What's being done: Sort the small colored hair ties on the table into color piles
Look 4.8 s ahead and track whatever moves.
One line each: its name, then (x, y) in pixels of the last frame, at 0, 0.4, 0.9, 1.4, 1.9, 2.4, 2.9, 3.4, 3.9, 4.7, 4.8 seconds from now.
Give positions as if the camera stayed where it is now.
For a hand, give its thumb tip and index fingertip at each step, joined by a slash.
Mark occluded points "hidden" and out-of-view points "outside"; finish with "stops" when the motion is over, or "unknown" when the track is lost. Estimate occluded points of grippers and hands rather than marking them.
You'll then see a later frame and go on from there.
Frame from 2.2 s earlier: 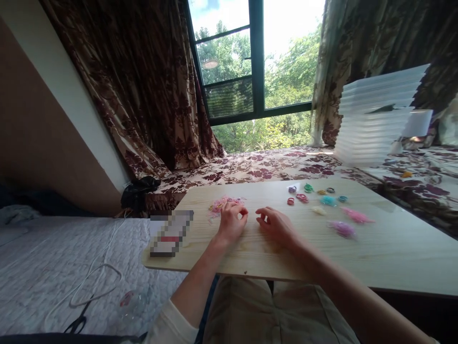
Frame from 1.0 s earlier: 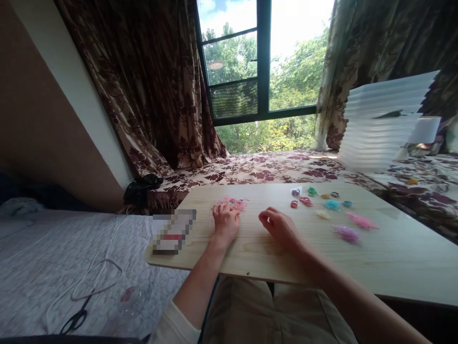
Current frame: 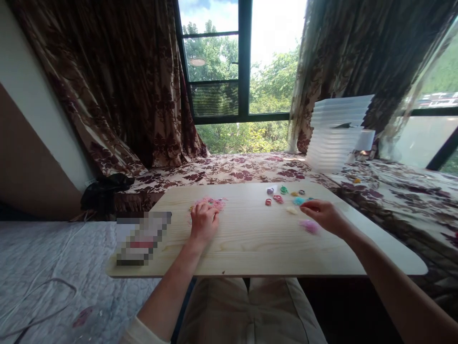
small pink hair tie: (301, 208) (311, 218) (303, 212) hidden hidden hidden hidden hidden hidden hidden hidden
small pink hair tie: hidden hidden hidden hidden hidden hidden hidden (221, 213) (228, 214) (236, 214) (242, 213)
left hand: (215, 213)/(219, 213) (215, 213)/(219, 213) (208, 210)/(211, 210) (207, 211)/(211, 211) (205, 212)/(209, 211) (211, 216)/(212, 218) (210, 216)/(212, 219) (220, 215)/(222, 219) (224, 214)/(227, 216) stops
right hand: (302, 206)/(299, 209) (312, 217)/(311, 222) (304, 214)/(304, 217) (312, 213)/(305, 218) (253, 216)/(246, 220) (241, 216)/(236, 218) (241, 216)/(237, 218) (240, 215)/(235, 217) (231, 225)/(230, 218) (238, 214)/(235, 217) (244, 213)/(241, 218)

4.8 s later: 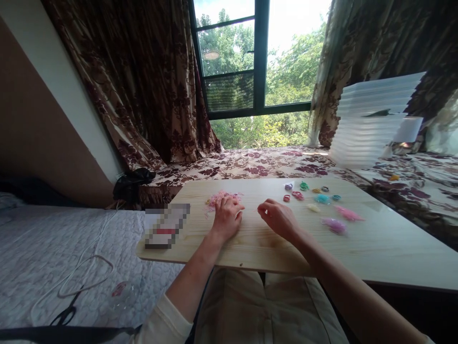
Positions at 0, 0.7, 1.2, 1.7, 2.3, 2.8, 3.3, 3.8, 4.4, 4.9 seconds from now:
small pink hair tie: (258, 209) (354, 212) hidden hidden hidden hidden hidden hidden hidden hidden
small pink hair tie: hidden hidden hidden hidden hidden hidden (204, 210) (206, 213) (222, 218) (233, 217)
left hand: (240, 212)/(245, 209) (236, 209)/(240, 208) (235, 210)/(238, 211) (220, 209)/(223, 211) (215, 212)/(218, 214) (203, 207)/(207, 209) (201, 212)/(205, 215) (205, 215)/(205, 218) (220, 216)/(221, 220) (231, 216)/(230, 219)
right hand: (260, 209)/(257, 214) (357, 211)/(353, 213) (338, 208)/(334, 209) (249, 214)/(245, 218) (245, 213)/(242, 216) (246, 213)/(243, 217) (246, 213)/(242, 216) (246, 213)/(242, 216) (244, 214)/(240, 216) (240, 217)/(237, 213)

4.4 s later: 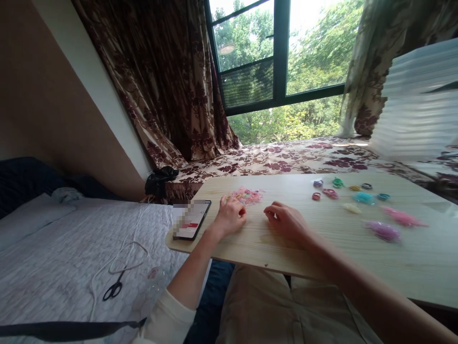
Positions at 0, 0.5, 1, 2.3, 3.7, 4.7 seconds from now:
small pink hair tie: (245, 216) (257, 215) (267, 211) (419, 219) hidden hidden
left hand: (243, 213)/(244, 217) (254, 213)/(254, 217) (255, 210)/(260, 209) (249, 213)/(252, 214) (236, 197)/(238, 198) (235, 197)/(237, 200)
right hand: (268, 213)/(264, 215) (264, 215)/(261, 211) (270, 210)/(267, 213) (426, 219)/(416, 217) (285, 214)/(281, 217) (285, 214)/(281, 217)

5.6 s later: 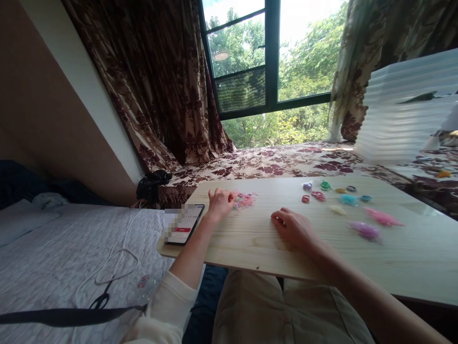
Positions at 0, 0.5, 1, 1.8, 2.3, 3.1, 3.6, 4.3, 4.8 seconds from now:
yellow hair tie: (235, 198) (241, 199) (275, 210) (296, 202) (353, 187) (341, 190) stops
left hand: (231, 199)/(233, 201) (240, 198)/(242, 199) (270, 211)/(272, 214) (261, 210)/(263, 212) (260, 212)/(264, 214) (261, 212)/(265, 215) (254, 211)/(257, 213) (222, 199)/(226, 202) (229, 199)/(232, 202)
right hand: (275, 217)/(272, 220) (276, 218)/(272, 220) (277, 212)/(271, 206) (301, 201)/(299, 206) (355, 186)/(353, 188) (351, 189)/(344, 188) (304, 201)/(301, 207) (272, 214)/(270, 219) (273, 214)/(271, 220)

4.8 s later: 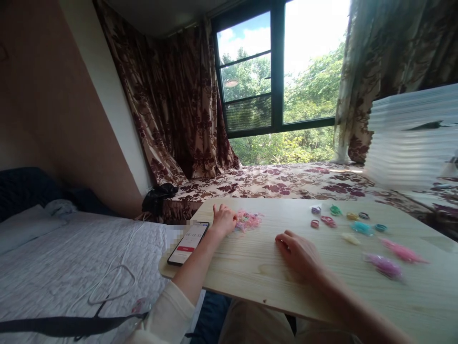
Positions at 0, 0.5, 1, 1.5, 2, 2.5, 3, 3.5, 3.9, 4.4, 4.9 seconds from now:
yellow hair tie: hidden hidden (241, 217) (271, 236) (276, 236) (276, 236) (276, 237) (276, 240) (275, 237) stops
left hand: (234, 219)/(237, 222) (236, 219)/(237, 224) (238, 219)/(239, 223) (267, 233)/(268, 236) (269, 238)/(274, 238) (271, 238)/(276, 239) (272, 238)/(275, 240) (269, 236)/(272, 240) stops
right hand: (279, 238)/(277, 244) (279, 239)/(277, 245) (279, 240)/(276, 244) (280, 241)/(277, 245) (281, 239)/(275, 237) (280, 239)/(275, 237) (280, 237)/(277, 240) (280, 239)/(279, 244) (281, 238)/(280, 241) (281, 235)/(279, 241) (280, 241)/(274, 234)

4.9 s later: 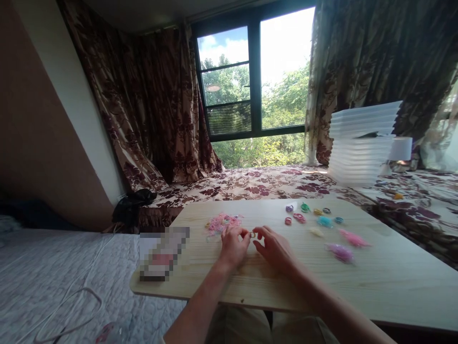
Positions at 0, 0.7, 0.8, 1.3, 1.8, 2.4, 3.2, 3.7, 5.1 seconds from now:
yellow hair tie: (253, 235) (254, 236) (253, 235) (253, 234) (282, 215) (317, 209) (314, 211) stops
left hand: (248, 233)/(251, 237) (248, 233)/(252, 238) (249, 233)/(251, 238) (249, 233)/(251, 237) (246, 234)/(250, 231) (245, 234)/(249, 235) (245, 234)/(249, 235) (241, 235)/(243, 236) (206, 223)/(209, 228)
right hand: (257, 240)/(253, 233) (257, 238)/(254, 236) (257, 238)/(254, 235) (258, 235)/(255, 238) (288, 217)/(285, 219) (322, 209)/(318, 209) (314, 204)/(312, 203) (261, 234)/(259, 239) (259, 236)/(256, 240)

